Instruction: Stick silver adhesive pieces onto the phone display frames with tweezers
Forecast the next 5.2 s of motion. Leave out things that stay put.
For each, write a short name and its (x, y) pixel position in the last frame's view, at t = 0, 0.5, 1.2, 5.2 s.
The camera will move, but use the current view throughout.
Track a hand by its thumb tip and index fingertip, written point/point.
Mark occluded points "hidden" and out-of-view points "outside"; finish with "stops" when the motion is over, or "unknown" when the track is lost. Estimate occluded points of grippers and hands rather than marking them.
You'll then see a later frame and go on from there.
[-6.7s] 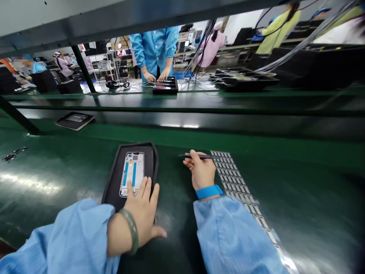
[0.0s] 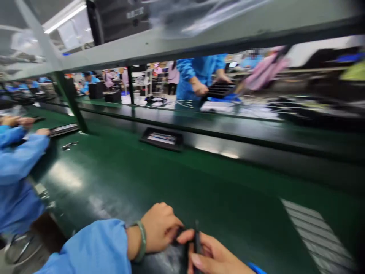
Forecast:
black tweezers: hidden (194, 245) (188, 216) (169, 196)
left hand: (179, 228)/(183, 229) (176, 225)/(179, 232) (200, 225)/(204, 227) (180, 194)/(176, 192)

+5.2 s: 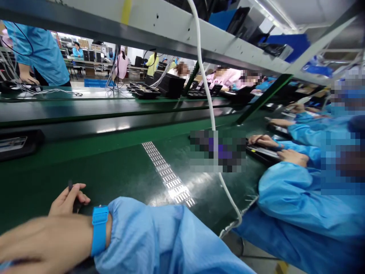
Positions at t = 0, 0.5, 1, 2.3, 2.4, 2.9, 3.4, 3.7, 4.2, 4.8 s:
black tweezers: (74, 196) (67, 197) (60, 197) (70, 196) (70, 196) (71, 196) (75, 193) stops

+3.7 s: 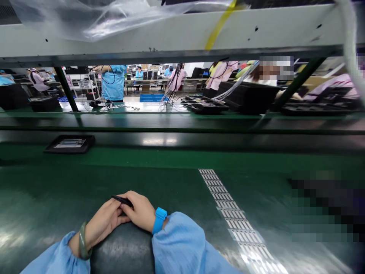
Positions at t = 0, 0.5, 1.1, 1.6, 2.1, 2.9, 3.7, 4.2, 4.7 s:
left hand: (123, 198)/(129, 192) (123, 198)/(128, 198) (125, 197)/(130, 198) (126, 197)/(131, 197) (127, 194)/(133, 196) (129, 190)/(132, 193) (127, 200)/(134, 201) (128, 197)/(132, 196) (128, 195)/(133, 195)
right hand: (123, 206)/(115, 198) (123, 205)/(115, 197) (124, 204)/(116, 197) (128, 205)/(120, 200) (127, 199)/(119, 197) (124, 199)/(118, 193) (128, 206)/(118, 200) (126, 201)/(116, 197) (125, 199)/(118, 196)

